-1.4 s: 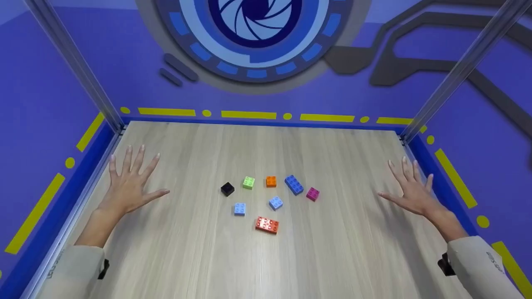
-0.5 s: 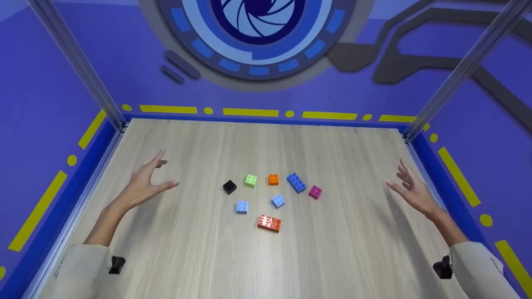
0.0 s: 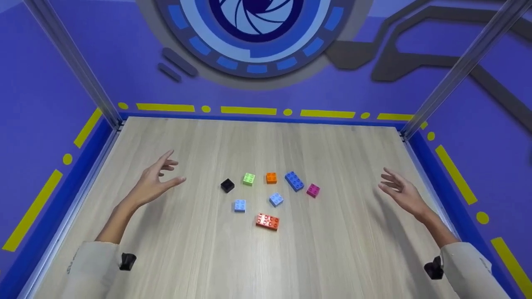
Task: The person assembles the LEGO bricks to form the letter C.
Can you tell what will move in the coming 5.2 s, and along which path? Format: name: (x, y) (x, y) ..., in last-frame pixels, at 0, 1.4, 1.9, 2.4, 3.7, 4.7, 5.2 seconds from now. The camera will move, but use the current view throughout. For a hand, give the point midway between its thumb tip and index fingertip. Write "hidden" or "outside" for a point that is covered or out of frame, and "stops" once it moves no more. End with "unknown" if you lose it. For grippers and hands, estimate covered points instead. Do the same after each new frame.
left hand: (183, 168) (231, 196) (247, 209) (259, 216) (266, 227) (270, 225) (273, 227)
right hand: (385, 179) (329, 207) (309, 215) (293, 221) (284, 226) (290, 210) (281, 200)

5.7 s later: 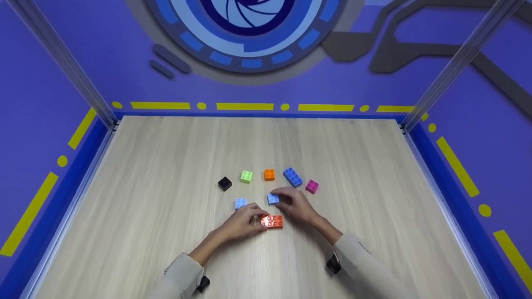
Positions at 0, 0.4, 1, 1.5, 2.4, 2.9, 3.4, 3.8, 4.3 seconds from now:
light blue 2x2 brick: (273, 199) (276, 202) (285, 212) (287, 219) stops
right hand: (276, 201) (279, 204) (289, 213) (289, 222) (283, 223) stops

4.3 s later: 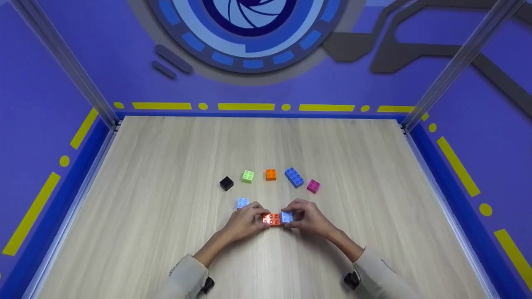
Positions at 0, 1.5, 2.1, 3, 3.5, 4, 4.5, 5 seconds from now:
light blue 2x2 brick: (243, 203) (243, 203) (243, 203) (244, 203) (254, 203) (261, 211) stops
left hand: (273, 223) (273, 217) (253, 204) (250, 207) (259, 206) (267, 215) stops

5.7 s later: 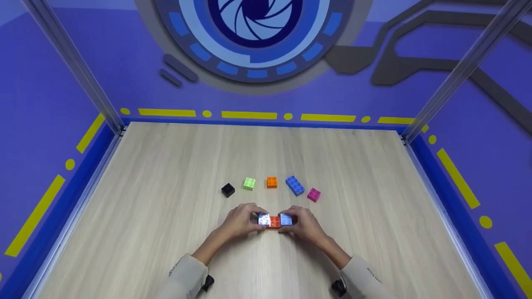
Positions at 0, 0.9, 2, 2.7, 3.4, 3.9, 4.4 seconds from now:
orange 2x2 brick: (272, 182) (272, 182) (272, 194) (264, 203) (264, 208) stops
left hand: (270, 223) (267, 190) (276, 198) (269, 207) (269, 213) stops

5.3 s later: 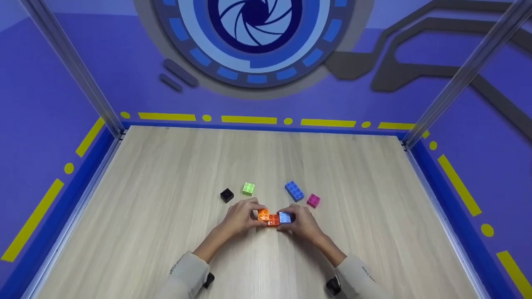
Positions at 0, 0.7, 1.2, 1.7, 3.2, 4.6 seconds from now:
lime green 2x2 brick: (248, 189) (248, 189) (248, 187) (252, 194) (252, 200) (262, 211)
left hand: (270, 220) (266, 208) (256, 188) (255, 196) (255, 205) (268, 217)

